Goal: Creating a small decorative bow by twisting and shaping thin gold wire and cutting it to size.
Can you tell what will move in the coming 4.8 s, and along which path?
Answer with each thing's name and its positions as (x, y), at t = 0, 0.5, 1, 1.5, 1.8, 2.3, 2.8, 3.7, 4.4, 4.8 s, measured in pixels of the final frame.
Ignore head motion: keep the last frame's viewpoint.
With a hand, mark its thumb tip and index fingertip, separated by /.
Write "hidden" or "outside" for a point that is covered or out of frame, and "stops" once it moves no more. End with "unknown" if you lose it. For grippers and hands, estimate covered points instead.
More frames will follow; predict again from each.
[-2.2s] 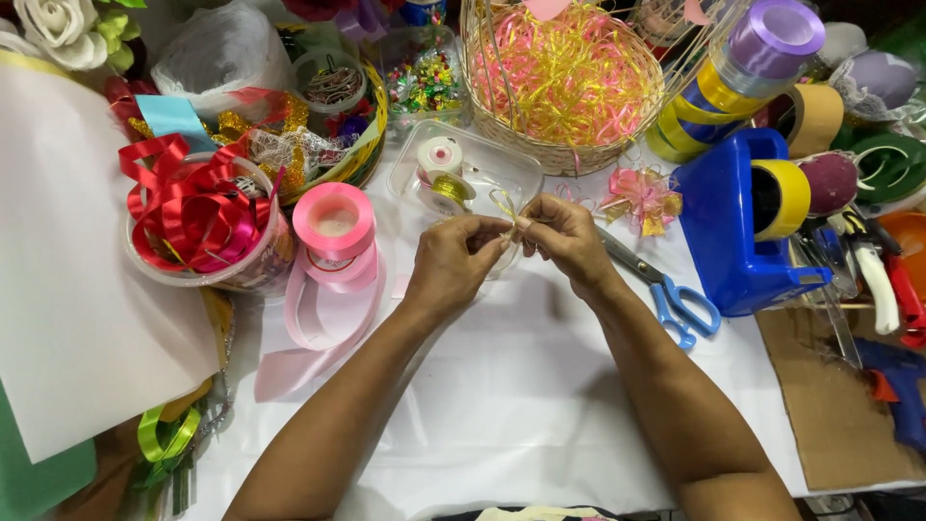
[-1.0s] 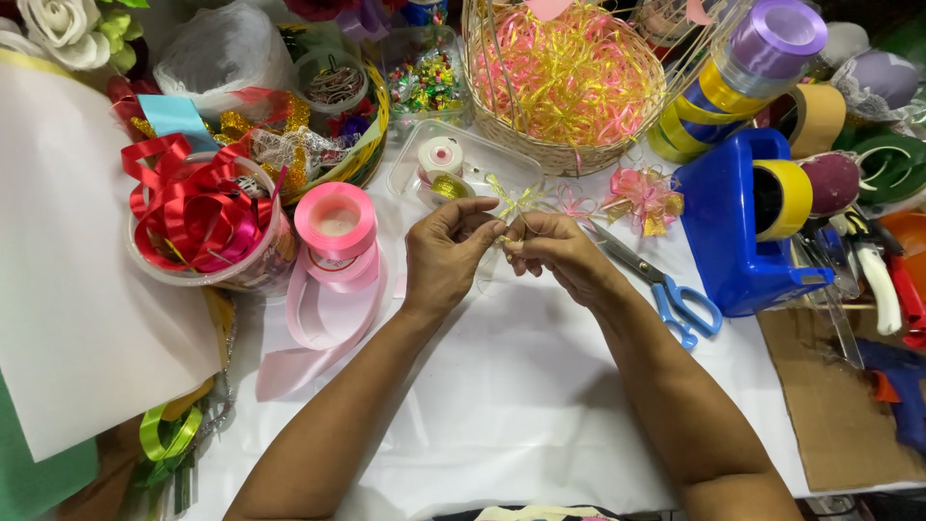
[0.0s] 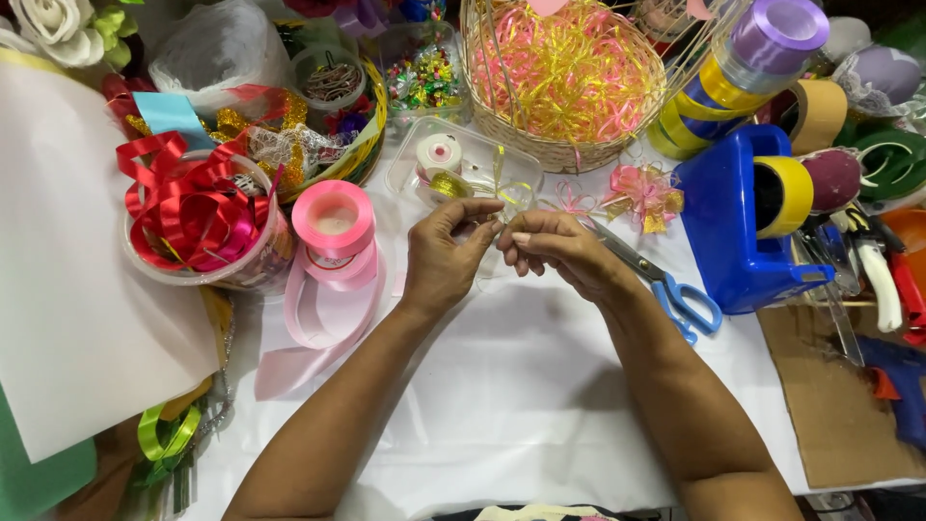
small gold ribbon bow: (505, 205) (513, 209) (514, 218) (511, 225) (513, 230) (511, 229) (518, 247) (536, 235) (532, 235) (526, 261)
left hand: (501, 223)/(500, 203) (483, 216)/(482, 195) (506, 199)/(518, 243) (512, 217)/(516, 215) (502, 229)/(501, 229) (506, 234)/(498, 219) (501, 248)/(502, 242) (529, 239)/(527, 225) (524, 233)/(515, 234) (539, 277)/(538, 267)
right hand: (518, 239)/(504, 247) (528, 223)/(520, 239) (526, 236)/(520, 250) (523, 244)/(516, 264) (524, 243)/(520, 260) (521, 244)/(515, 268) (542, 261)/(540, 275) (547, 230)/(544, 234) (558, 207)/(550, 193) (522, 246)/(506, 227)

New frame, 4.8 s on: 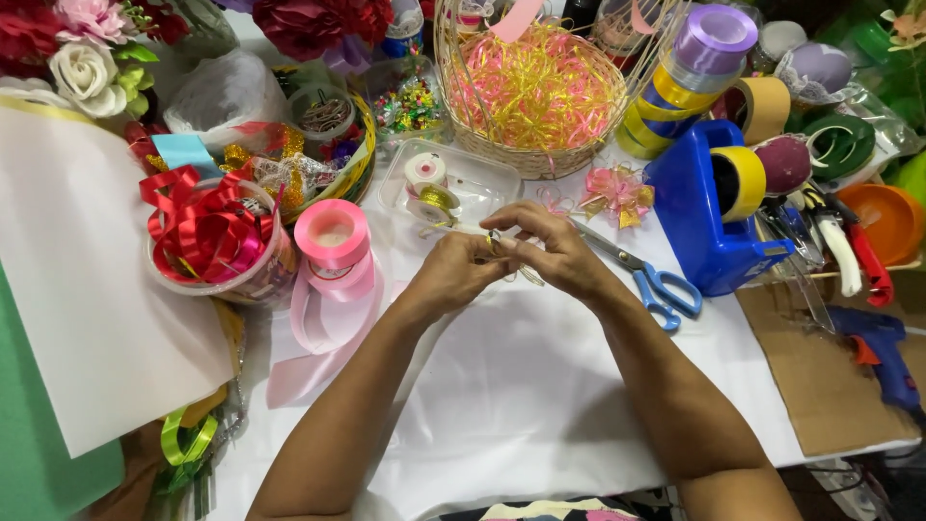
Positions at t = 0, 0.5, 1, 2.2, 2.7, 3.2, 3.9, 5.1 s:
small gold ribbon bow: (506, 255) (524, 274) (504, 232) (501, 228) (504, 228) (492, 208) (496, 216) (510, 223)
left hand: (520, 268)/(519, 260) (523, 275)/(518, 277) (493, 216)/(501, 232) (492, 223)/(494, 230) (497, 229)/(493, 233) (488, 206)/(488, 211) (496, 207)/(500, 217) (504, 220)/(502, 221)
right hand: (500, 240)/(485, 225) (508, 235)/(514, 246) (516, 216)/(517, 227) (505, 230)/(505, 234) (519, 222)/(515, 235) (491, 243)/(483, 241) (501, 243)/(495, 248) (521, 218)/(516, 208)

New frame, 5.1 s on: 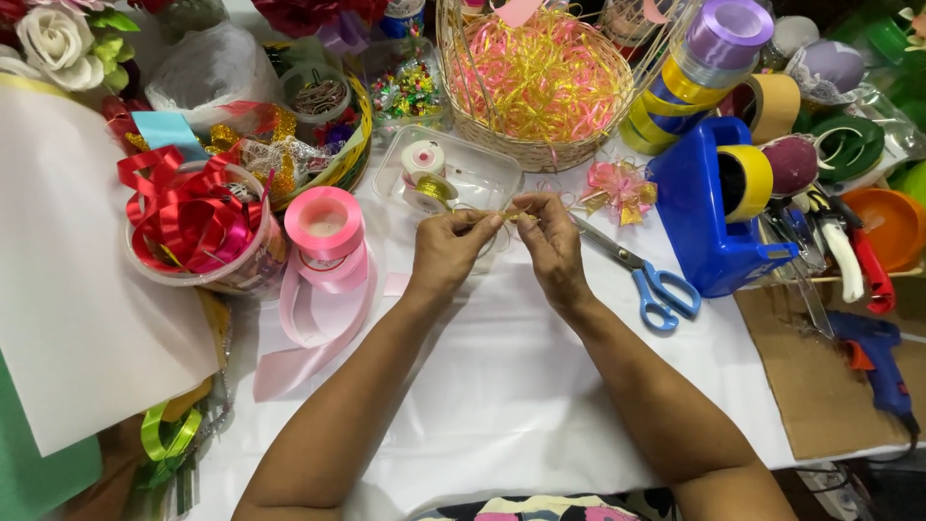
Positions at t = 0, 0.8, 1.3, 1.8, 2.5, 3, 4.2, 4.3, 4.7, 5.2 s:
small gold ribbon bow: (511, 217) (546, 125) hidden hidden hidden hidden hidden hidden hidden hidden
long thin gold ribbon strand: hidden hidden hidden hidden hidden (505, 186) (511, 286) (503, 266) (510, 245) (516, 256)
left hand: (505, 215)/(502, 215) (517, 270)/(518, 258) (505, 239)/(514, 226) (446, 255)/(442, 254) (426, 216)/(424, 212) (495, 149)/(499, 150) (477, 207)/(497, 187) (508, 214)/(524, 234) (486, 186)/(523, 229) (514, 230)/(517, 236)
right hand: (523, 213)/(517, 202) (543, 122)/(546, 125) (572, 184)/(573, 155) (517, 245)/(512, 238) (510, 230)/(500, 221) (498, 193)/(478, 165) (541, 247)/(552, 260) (536, 247)/(548, 259) (537, 217)/(546, 231) (532, 219)/(540, 231)

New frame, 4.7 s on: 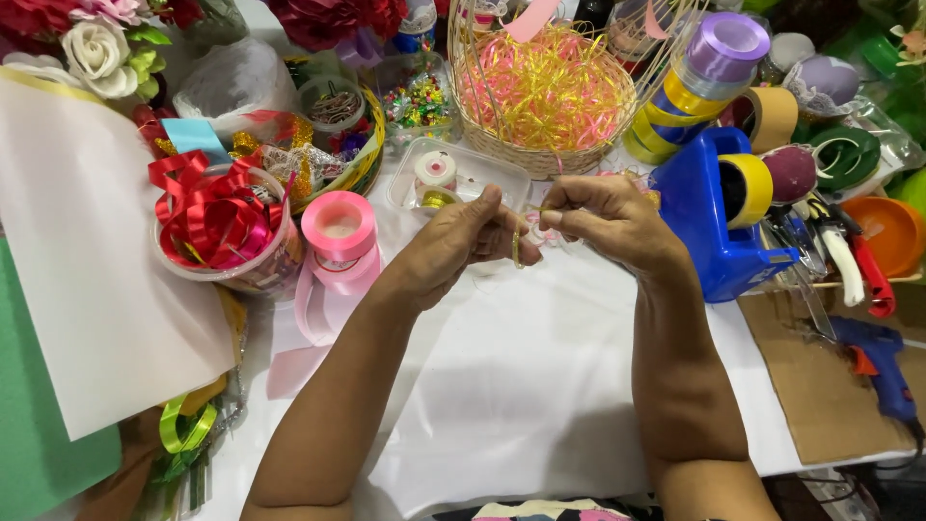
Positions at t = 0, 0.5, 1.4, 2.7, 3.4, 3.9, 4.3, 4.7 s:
long thin gold ribbon strand: (517, 243) (522, 254) (516, 203) (519, 220) (524, 268) (496, 271) (513, 250) (532, 247)
left hand: (494, 187)/(529, 228) (520, 228)/(522, 234) (514, 243)/(531, 172) (493, 255)/(513, 168) (503, 315)/(567, 233) (504, 304)/(555, 221) (498, 279)/(552, 225) (510, 286)/(565, 228)
right hand: (542, 217)/(550, 230) (537, 218)/(545, 230) (530, 200)/(529, 208) (548, 226)/(553, 235) (525, 212)/(522, 217) (502, 260)/(482, 242) (554, 213)/(543, 208) (547, 221)/(536, 223)

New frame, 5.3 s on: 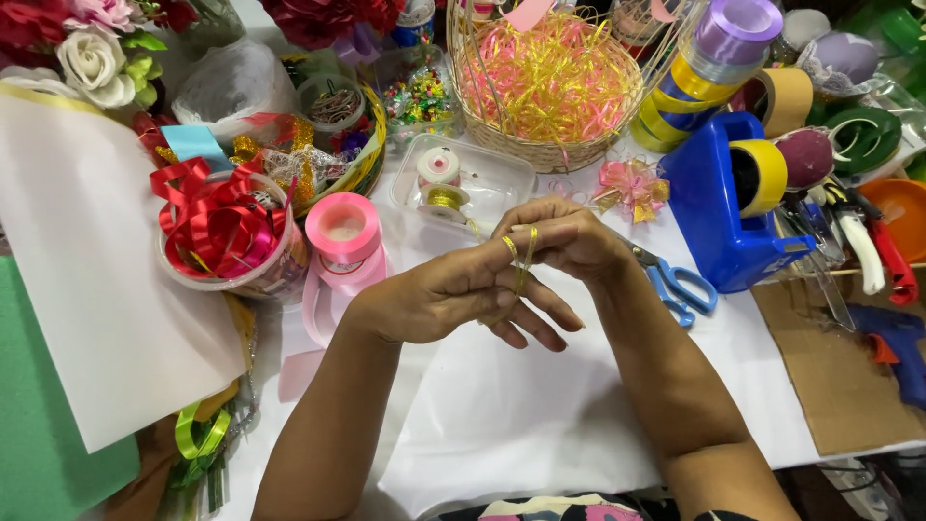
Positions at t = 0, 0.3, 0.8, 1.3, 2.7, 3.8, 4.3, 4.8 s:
long thin gold ribbon strand: (524, 259) (505, 255) (476, 219) (452, 203) (477, 199) (533, 182) (497, 197) (521, 214)
left hand: (516, 298)/(569, 231) (500, 283)/(548, 201) (487, 237)/(495, 138) (471, 229)/(480, 140) (480, 213)/(515, 219) (486, 221)/(527, 231) (492, 210)/(527, 221) (514, 241)/(557, 223)
right hand: (516, 234)/(494, 250) (517, 243)/(508, 244) (524, 242)/(467, 221) (498, 238)/(483, 231) (576, 188)/(542, 167) (595, 145)/(583, 158) (557, 198)/(530, 127) (545, 193)/(525, 194)

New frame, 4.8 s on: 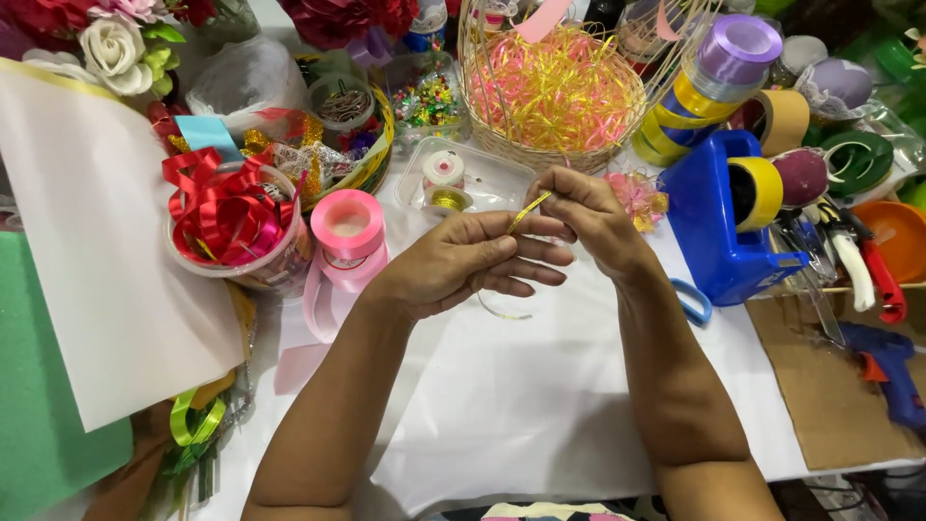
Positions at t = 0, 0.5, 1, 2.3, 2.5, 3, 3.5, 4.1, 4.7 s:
long thin gold ribbon strand: (524, 216) (480, 202) (455, 219) (544, 264) (510, 251) (440, 180) (522, 227) (541, 302) (526, 283)
left hand: (516, 240)/(558, 225) (492, 213)/(508, 152) (449, 182)/(424, 107) (529, 299)/(581, 237) (506, 271)/(546, 191) (446, 180)/(425, 102) (504, 268)/(538, 208) (519, 319)/(588, 274) (515, 306)/(576, 266)
right hand: (547, 198)/(527, 198) (516, 215)/(506, 225) (491, 246)/(480, 255) (562, 207)/(560, 225) (517, 229)/(503, 240) (482, 266)/(482, 283) (550, 244)/(540, 230) (562, 243)/(545, 238) (556, 244)/(522, 266)

